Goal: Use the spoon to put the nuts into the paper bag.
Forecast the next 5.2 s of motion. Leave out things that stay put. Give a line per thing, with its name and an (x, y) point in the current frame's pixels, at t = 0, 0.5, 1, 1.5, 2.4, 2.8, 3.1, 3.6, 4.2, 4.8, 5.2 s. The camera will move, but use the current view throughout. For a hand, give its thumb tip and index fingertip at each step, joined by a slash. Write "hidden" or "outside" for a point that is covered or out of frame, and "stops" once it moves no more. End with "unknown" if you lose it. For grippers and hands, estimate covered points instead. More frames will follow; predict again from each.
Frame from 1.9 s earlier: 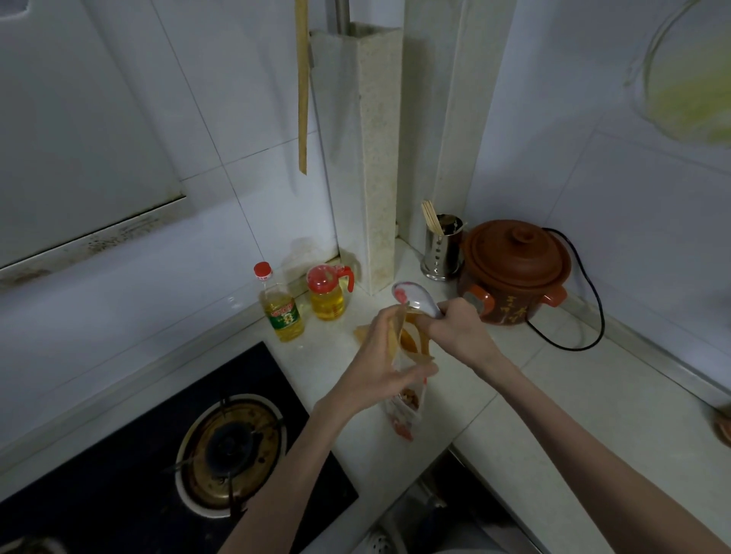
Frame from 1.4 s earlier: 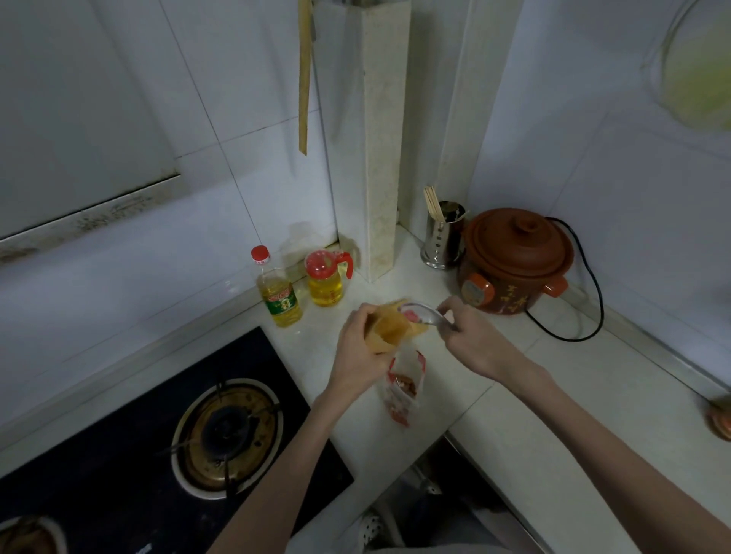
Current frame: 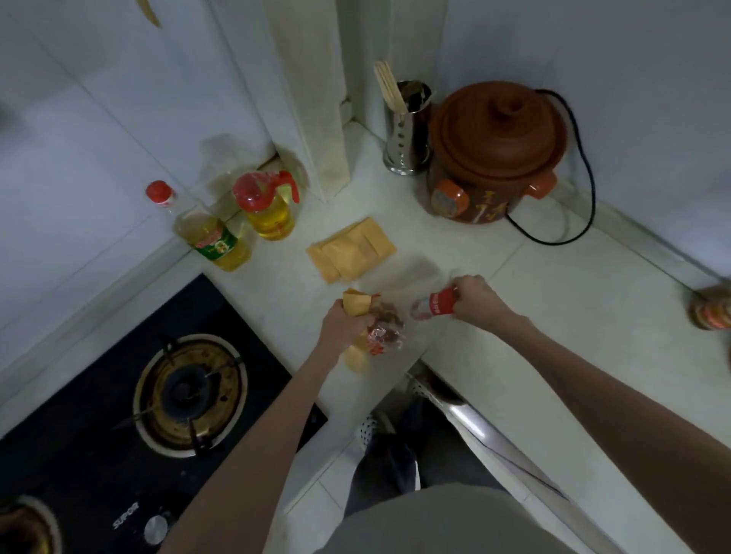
white spoon with red pattern: (427, 307) (409, 308) (404, 311) (409, 313) (448, 300) (464, 284) (440, 236) (443, 214) (429, 205) (479, 228) (476, 239)
brown paper pouch with window: (356, 327) (355, 334) (356, 329) (351, 334) (330, 335) (344, 302) (373, 264) (392, 239) (395, 240) (386, 247) (386, 233)
left hand: (375, 319)/(360, 307) (366, 330)/(361, 326) (367, 321)/(356, 318) (360, 325)/(352, 319) (340, 325)/(329, 322) (359, 310)/(336, 294) (385, 281)/(363, 245) (406, 257)/(381, 216) (415, 256)/(388, 218) (409, 258)/(386, 226) (409, 247)/(387, 209)
right hand: (458, 309)/(453, 303) (434, 306)/(440, 306) (422, 312)/(418, 303) (424, 308)/(420, 313) (467, 297)/(461, 301) (485, 278)/(479, 283) (468, 218)/(462, 230) (460, 184)/(476, 204) (454, 171)/(481, 171) (516, 213)/(517, 225) (511, 224)/(510, 235)

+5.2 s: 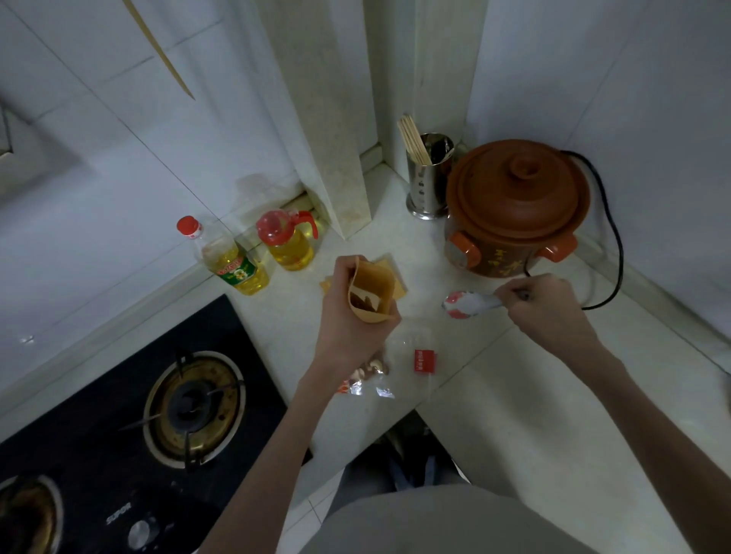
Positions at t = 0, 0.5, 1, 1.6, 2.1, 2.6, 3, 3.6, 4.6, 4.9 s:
white spoon with red pattern: (471, 303) (459, 351) (450, 334) (393, 359) (387, 343) (371, 350) (376, 354) (401, 352) (447, 331) (418, 294)
brown paper pouch with window: (370, 292) (324, 383) (338, 386) (340, 389) (340, 393) (341, 392) (337, 393) (334, 391) (324, 362) (341, 315)
clear plastic bag of nuts: (388, 368) (381, 358) (382, 358) (374, 353) (367, 350) (362, 353) (365, 356) (372, 358) (375, 364) (375, 364)
left hand: (392, 307)/(371, 271) (348, 378)/(325, 358) (350, 374)/(335, 358) (355, 373)/(339, 358) (353, 383)/(339, 363) (355, 383)/(340, 363) (351, 381)/(340, 371) (349, 385)/(337, 371) (339, 369)/(321, 350) (353, 333)/(339, 306)
right hand: (507, 293)/(506, 303) (479, 347)/(482, 356) (462, 335)/(467, 346) (420, 352)/(425, 366) (406, 344)/(406, 341) (387, 353)/(379, 352) (384, 351)/(386, 362) (429, 355)/(412, 349) (478, 332)/(464, 334) (452, 282)/(439, 290)

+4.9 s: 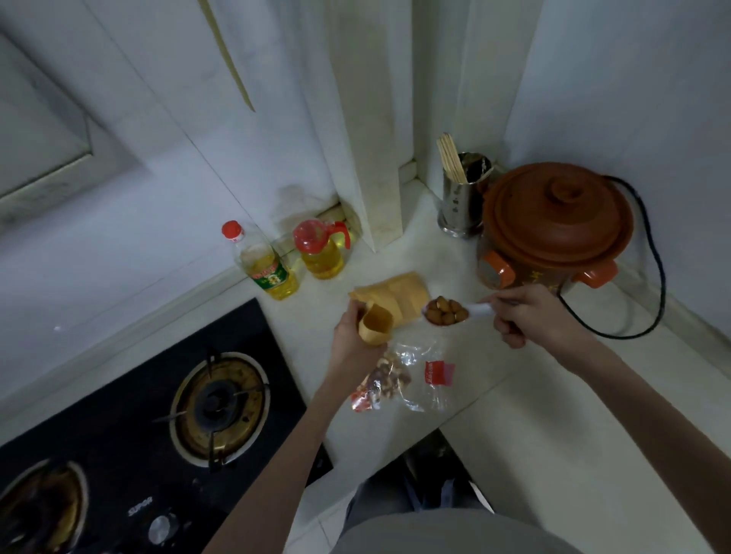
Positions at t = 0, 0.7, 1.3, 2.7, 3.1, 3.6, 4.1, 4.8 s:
white spoon with red pattern: (456, 311) (464, 275) (448, 262) (494, 331) (486, 378) (438, 371) (402, 372) (387, 377)
brown paper pouch with window: (375, 326) (420, 284) (424, 279) (378, 342) (339, 393) (349, 408) (345, 402) (344, 401)
clear plastic bag of nuts: (400, 378) (400, 378) (400, 378) (400, 378) (397, 375) (396, 375) (383, 371) (373, 372)
left hand: (384, 344)/(373, 317) (434, 302)/(413, 260) (441, 302)/(417, 259) (398, 355)/(380, 329) (364, 394)/(343, 375) (372, 403)/(354, 385) (356, 395)/(348, 379) (356, 395)/(354, 383)
right hand: (491, 300)/(477, 308) (512, 248)/(497, 277) (489, 234)/(481, 255) (537, 335)/(525, 350) (518, 389)/(515, 394) (460, 374)/(453, 380) (421, 371)/(416, 373) (405, 390)/(403, 391)

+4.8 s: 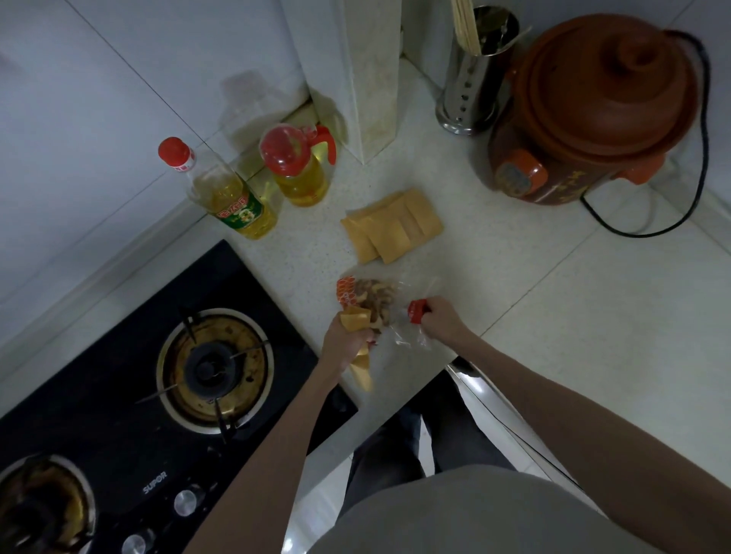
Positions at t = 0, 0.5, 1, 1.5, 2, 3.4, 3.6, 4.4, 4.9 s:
white spoon with red pattern: (401, 311) (397, 305) (405, 302) (441, 303) (482, 303) (630, 122) (706, 76) (671, 240) (674, 226)
brown paper pouch with window: (359, 344) (351, 336) (342, 331) (343, 329) (344, 329) (567, 174) (574, 168) (565, 154) (595, 103)
clear plastic bag of nuts: (385, 307) (380, 305) (381, 306) (388, 305) (402, 312) stops
left hand: (372, 336)/(366, 323) (372, 332)/(364, 313) (357, 326)/(356, 315) (358, 324)/(357, 315) (362, 334)/(343, 319) (595, 196)/(560, 142) (606, 186)/(581, 126) (544, 153)/(607, 126) (517, 102)/(544, 121)
right hand: (424, 322)/(420, 323) (426, 314)/(408, 313) (444, 316)/(428, 312) (472, 307)/(456, 305) (516, 311)/(499, 310) (713, 30)/(688, 52) outside (587, 112)/(574, 149) (644, 71)/(659, 126)

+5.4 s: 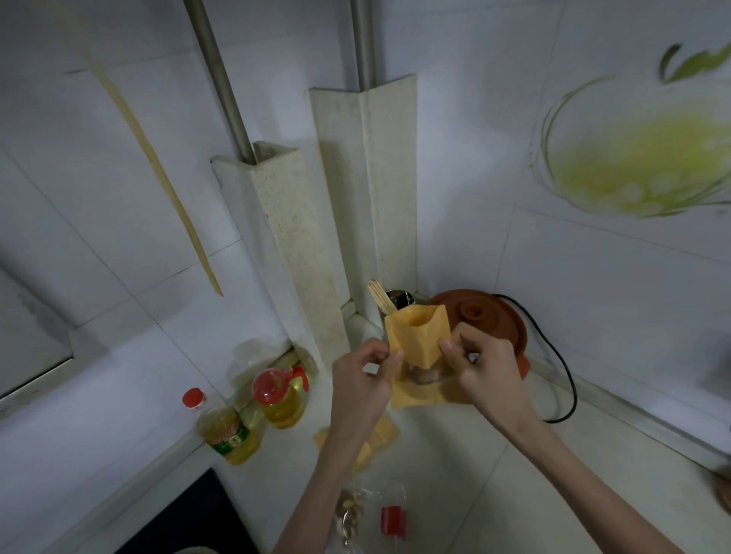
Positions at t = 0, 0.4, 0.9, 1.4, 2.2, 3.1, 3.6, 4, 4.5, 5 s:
white spoon with red pattern: (473, 358) (477, 350) (483, 339) hidden hidden hidden (442, 493) (456, 495) hidden hidden
brown paper pouch with window: (423, 354) (444, 321) (427, 339) (439, 347) (477, 483) (484, 513) stops
brown paper pouch with window: (361, 442) (361, 442) (361, 442) (361, 442) (361, 442) (361, 442) (350, 405) (355, 405) (351, 373) (344, 377)
left hand: (401, 349)/(399, 364) (409, 317)/(405, 335) (404, 314)/(400, 339) (402, 323)/(398, 357) (449, 467)/(450, 474) (403, 453)/(409, 447) (370, 456)/(350, 417) (372, 448)/(365, 430) (368, 400)/(361, 383) (394, 370)/(396, 349)
right hand: (441, 339)/(456, 361) (472, 303)/(489, 328) (443, 321)/(459, 340) (469, 311)/(487, 342) (500, 463)/(496, 475) (491, 452)/(479, 442) (442, 458)/(439, 471) (463, 464)/(458, 481) (439, 430)/(435, 446) (394, 385)/(407, 386)

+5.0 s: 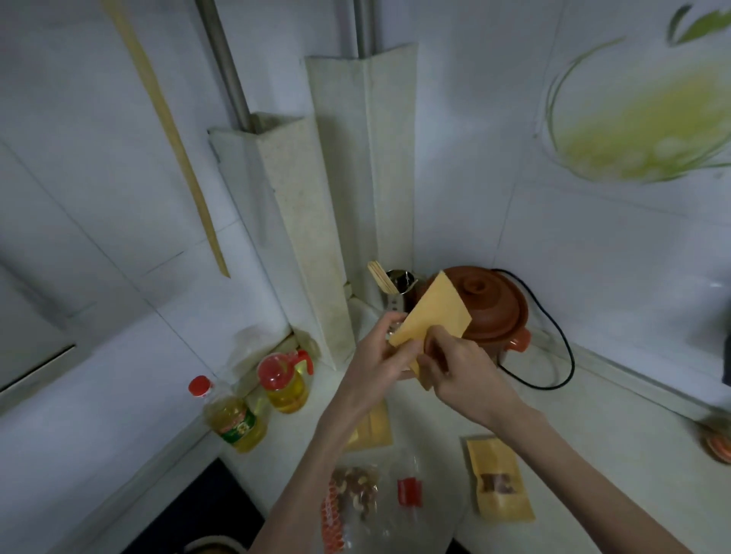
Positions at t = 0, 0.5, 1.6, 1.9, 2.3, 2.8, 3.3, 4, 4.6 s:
white spoon with red pattern: hidden hidden (490, 404) (481, 405) (435, 344) (435, 374) (502, 426) (489, 462) (473, 451)
brown paper pouch with window: (432, 323) (453, 301) (447, 324) (428, 351) (409, 352) (401, 354) (414, 390) (385, 428) (355, 489)
left hand: (420, 339)/(419, 318) (421, 315)/(433, 340) (435, 329)/(427, 344) (430, 339)/(419, 376) (403, 344)/(396, 372) (390, 341)/(399, 291) (415, 388)/(419, 339) (403, 418)/(394, 398) (374, 476)/(359, 460)
right hand: (419, 355)/(432, 355) (415, 335)/(431, 339) (428, 327)/(442, 355) (422, 335)/(447, 360) (415, 342)/(440, 362) (423, 342)/(449, 361) (437, 362)/(460, 380) (442, 392)/(441, 416) (466, 416)/(476, 440)

